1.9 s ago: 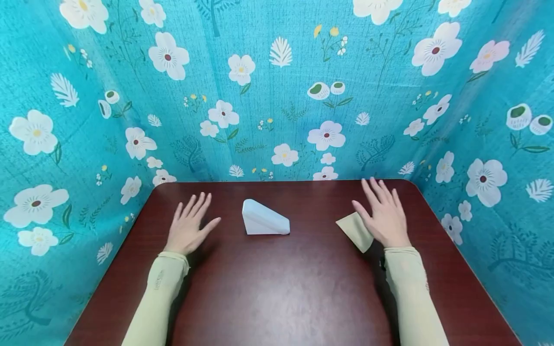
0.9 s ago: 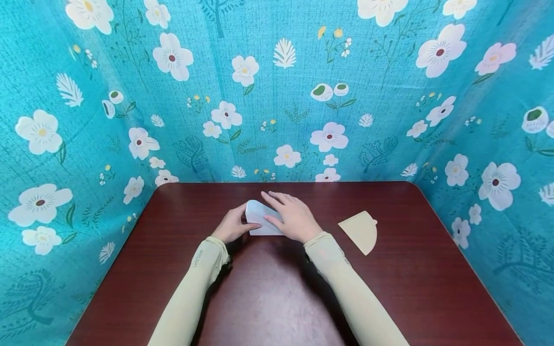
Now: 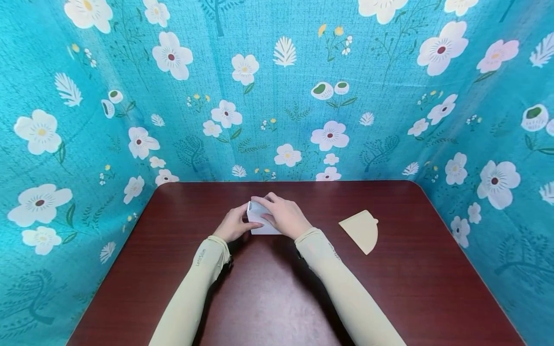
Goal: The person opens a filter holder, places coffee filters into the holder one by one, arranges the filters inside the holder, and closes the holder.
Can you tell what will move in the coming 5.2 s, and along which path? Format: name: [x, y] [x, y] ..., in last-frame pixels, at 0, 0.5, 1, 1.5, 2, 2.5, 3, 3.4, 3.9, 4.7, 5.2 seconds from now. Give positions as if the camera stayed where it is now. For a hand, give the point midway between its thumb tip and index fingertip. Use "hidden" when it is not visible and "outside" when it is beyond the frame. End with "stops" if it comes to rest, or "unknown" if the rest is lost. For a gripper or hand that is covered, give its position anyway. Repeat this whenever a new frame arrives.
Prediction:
white filter holder with translucent lid: [265, 223] [267, 223] [270, 223] [272, 223] [273, 224] [274, 223] stops
right hand: [261, 207] [268, 203] [278, 200] [284, 199] [285, 195] [291, 196] [296, 195] [300, 196] [304, 195] [315, 197] [321, 199]

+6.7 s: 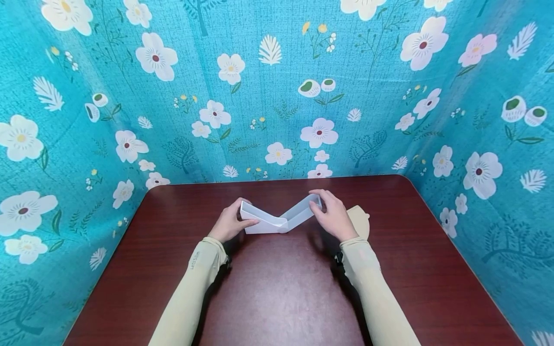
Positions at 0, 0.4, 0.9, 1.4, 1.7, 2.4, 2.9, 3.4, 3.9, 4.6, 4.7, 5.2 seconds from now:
white filter holder with translucent lid: [268, 223] [255, 217] stops
brown paper coffee filter: [360, 222] [360, 222] [360, 222] [360, 222] [350, 223] [347, 222] [347, 221] [346, 218] [344, 210] [333, 207] [331, 207] [321, 209]
left hand: [259, 215] [259, 206] [271, 208] [287, 215] [303, 223] [310, 230] [315, 231] [320, 232] [318, 223] [314, 214] stops
right hand: [315, 198] [327, 190] [356, 192] [361, 205] [360, 208] [360, 213] [361, 211] [359, 208] [359, 203] [349, 205] [346, 205] [336, 206]

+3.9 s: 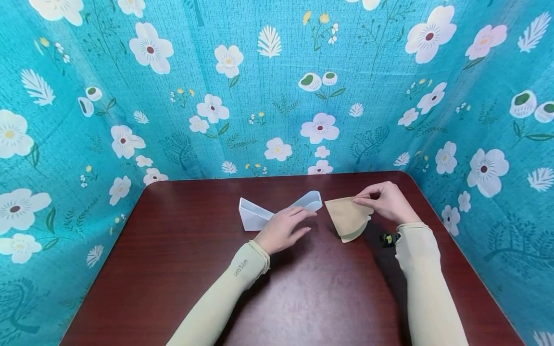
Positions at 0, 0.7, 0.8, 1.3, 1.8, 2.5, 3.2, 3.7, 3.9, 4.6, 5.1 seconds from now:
brown paper coffee filter: [347, 215] [337, 217] [335, 217] [323, 217] [318, 208] [315, 209] [315, 205] stops
left hand: [318, 222] [314, 212] [314, 211] [310, 213] [307, 210] stops
right hand: [360, 201] [350, 203] [347, 203] [336, 204] [341, 204] [336, 203] [334, 205] stops

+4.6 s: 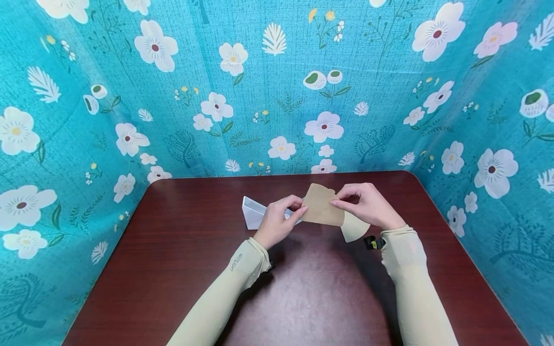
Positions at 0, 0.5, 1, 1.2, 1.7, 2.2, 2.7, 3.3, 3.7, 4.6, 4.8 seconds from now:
brown paper coffee filter: [322, 206] [320, 202] [319, 204] [318, 205] [316, 205] [305, 197] [290, 192] [274, 189] [270, 190] [265, 197] [264, 198]
left hand: [311, 208] [309, 206] [309, 209] [310, 206] [306, 205] [295, 197] [280, 192] [266, 186] [261, 184] [256, 186] [256, 186]
right hand: [337, 205] [336, 207] [337, 205] [336, 206] [336, 205] [325, 199] [309, 194] [292, 190] [287, 192] [281, 198] [280, 198]

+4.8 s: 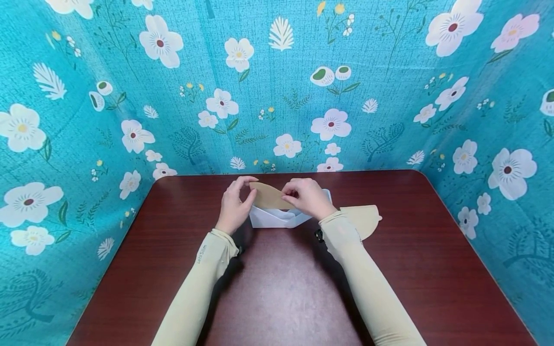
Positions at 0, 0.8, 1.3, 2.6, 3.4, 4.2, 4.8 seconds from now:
brown paper coffee filter: [269, 197] [269, 202] [270, 206] [270, 209] [271, 209] [267, 205] [267, 205]
left hand: [261, 185] [260, 189] [261, 192] [262, 198] [264, 194] [303, 206] [339, 238]
right hand: [285, 197] [281, 200] [279, 201] [279, 207] [279, 205] [329, 183] [365, 186]

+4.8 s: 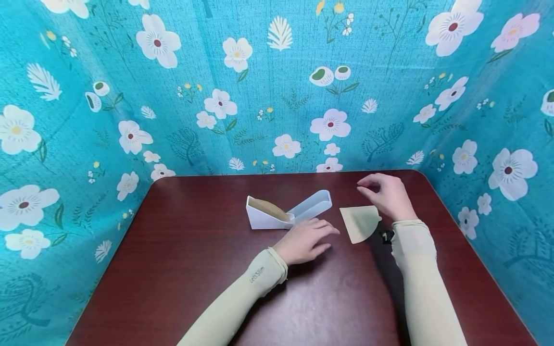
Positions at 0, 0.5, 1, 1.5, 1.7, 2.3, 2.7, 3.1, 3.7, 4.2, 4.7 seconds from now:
left hand: [339, 239] [350, 249] [354, 257] [352, 257] [353, 258] [353, 256] [352, 256] [353, 256] [353, 247] [343, 229] [345, 225]
right hand: [364, 187] [372, 205] [372, 212] [373, 212] [374, 212] [371, 212] [369, 213] [369, 214] [372, 210] stops

